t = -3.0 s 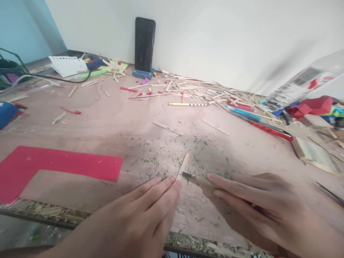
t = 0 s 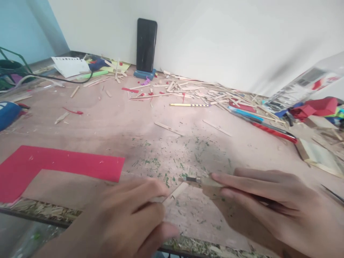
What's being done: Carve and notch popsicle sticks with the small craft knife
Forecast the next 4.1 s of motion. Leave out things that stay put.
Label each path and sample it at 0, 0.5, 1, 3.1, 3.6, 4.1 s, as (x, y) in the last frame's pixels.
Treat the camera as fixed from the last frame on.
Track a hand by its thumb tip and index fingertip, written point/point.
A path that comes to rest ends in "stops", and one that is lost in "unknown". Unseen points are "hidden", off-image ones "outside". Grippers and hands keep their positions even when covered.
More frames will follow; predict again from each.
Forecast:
wooden-handled craft knife: (218, 186) (208, 198) (204, 197) hidden (202, 199) hidden
notched popsicle stick: (175, 194) (180, 194) (177, 195) (181, 187) (178, 182) (173, 179)
left hand: (173, 216)/(163, 222) (149, 200)/(173, 203) (149, 201)/(164, 208) (150, 198)/(165, 208) (158, 231)/(171, 213) (156, 227)/(171, 214)
right hand: (229, 188)/(210, 180) (226, 202)/(200, 194) (218, 204)/(194, 193) unknown

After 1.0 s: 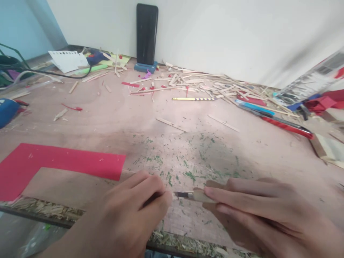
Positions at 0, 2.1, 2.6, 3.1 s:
notched popsicle stick: (180, 195) (184, 187) (181, 181) (176, 177)
left hand: (151, 200)/(166, 207) (152, 198)/(168, 207) (161, 233)/(174, 213) (158, 228)/(174, 213)

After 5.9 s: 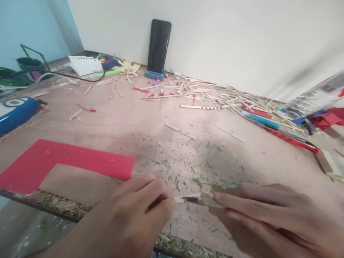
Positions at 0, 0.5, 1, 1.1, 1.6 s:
notched popsicle stick: (187, 197) (184, 200) (186, 200) (188, 201) (191, 212)
left hand: (156, 201)/(174, 208) (155, 205)/(172, 214) (154, 202)/(170, 214) (154, 200)/(171, 213) (167, 220)/(175, 221)
right hand: (236, 209)/(209, 197) (229, 200)/(205, 194) (226, 198)/(204, 193) (226, 199)/(205, 192) (233, 209)/(209, 201)

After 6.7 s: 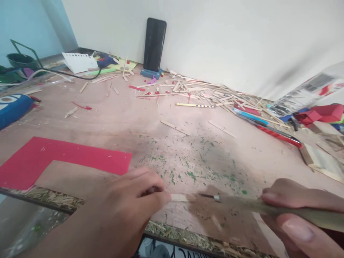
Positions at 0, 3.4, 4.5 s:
notched popsicle stick: (183, 198) (213, 121) (200, 141)
left hand: (153, 194)/(171, 201) (226, 131)/(206, 135) (181, 131)/(187, 132)

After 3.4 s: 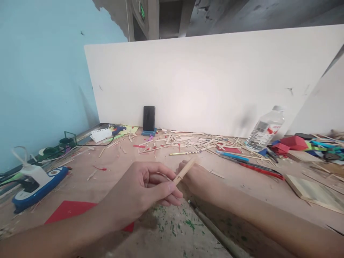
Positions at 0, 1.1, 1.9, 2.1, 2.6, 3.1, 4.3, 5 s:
wooden-handled craft knife: (219, 234) (219, 234) (219, 234) (220, 231) (203, 192) (207, 201) (207, 214) (209, 204)
notched popsicle stick: (184, 172) (183, 187) (210, 185) stops
popsicle stick with pen marks: hidden hidden (178, 214) (178, 215) (189, 236) stops
left hand: (181, 181)/(177, 184) (168, 181)/(172, 181) (166, 209)/(169, 217) (163, 208)/(164, 214) (171, 224)/(169, 232) (173, 227)/(170, 235) (169, 226)/(169, 235) (173, 227)/(169, 235)
right hand: (173, 177)/(176, 176) (186, 194)/(183, 206) (204, 209)/(193, 190) (207, 214)/(194, 211) (184, 206)/(190, 215) (180, 216)/(192, 226) (180, 223)/(183, 228) (182, 215)/(187, 228)

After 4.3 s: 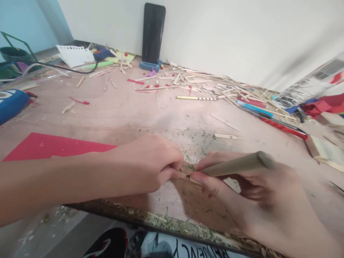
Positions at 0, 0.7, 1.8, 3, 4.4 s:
wooden-handled craft knife: (232, 167) (239, 158) (246, 167) (241, 157) (235, 155)
right hand: (193, 173)/(195, 179) (198, 165)/(201, 178) (199, 170)/(198, 173) (201, 164)/(202, 177) (197, 162)/(201, 179)

